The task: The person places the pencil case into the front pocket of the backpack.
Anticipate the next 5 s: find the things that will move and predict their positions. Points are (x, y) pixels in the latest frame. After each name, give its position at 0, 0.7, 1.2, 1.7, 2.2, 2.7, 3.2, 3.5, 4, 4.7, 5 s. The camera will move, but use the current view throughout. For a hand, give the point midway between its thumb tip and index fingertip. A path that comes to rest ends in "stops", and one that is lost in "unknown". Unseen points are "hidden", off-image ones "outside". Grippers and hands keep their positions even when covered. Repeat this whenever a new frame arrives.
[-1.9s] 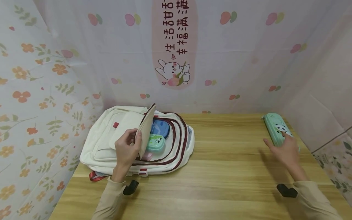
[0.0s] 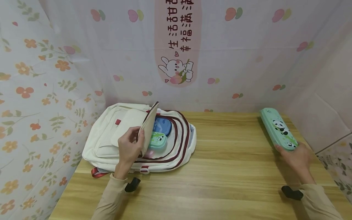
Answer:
mint green panda pencil case: (279, 129) (259, 124) (247, 123) (231, 123) (214, 125) (194, 127) (184, 130) (181, 129) (175, 126) (171, 124) (170, 124)
right hand: (291, 146) (272, 139) (262, 137) (247, 137) (230, 137) (212, 137) (203, 138) (202, 134) (197, 127) (193, 126) (192, 126)

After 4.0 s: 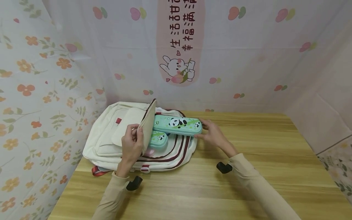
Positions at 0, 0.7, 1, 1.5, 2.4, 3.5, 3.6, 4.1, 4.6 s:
mint green panda pencil case: (177, 125) (173, 123) (171, 123) (168, 123) (164, 124) (164, 125) (166, 125) (166, 125) hidden
white backpack pocket flap: (147, 125) (149, 124) (150, 124) (151, 124) (152, 124) (153, 124) (154, 124) (159, 122) (161, 124)
left hand: (142, 128) (144, 127) (145, 127) (146, 128) (147, 128) (149, 129) (153, 129) (164, 133) (172, 140)
right hand: (198, 127) (194, 125) (193, 125) (185, 125) (172, 125) (176, 126) (181, 126) (195, 128) (204, 133)

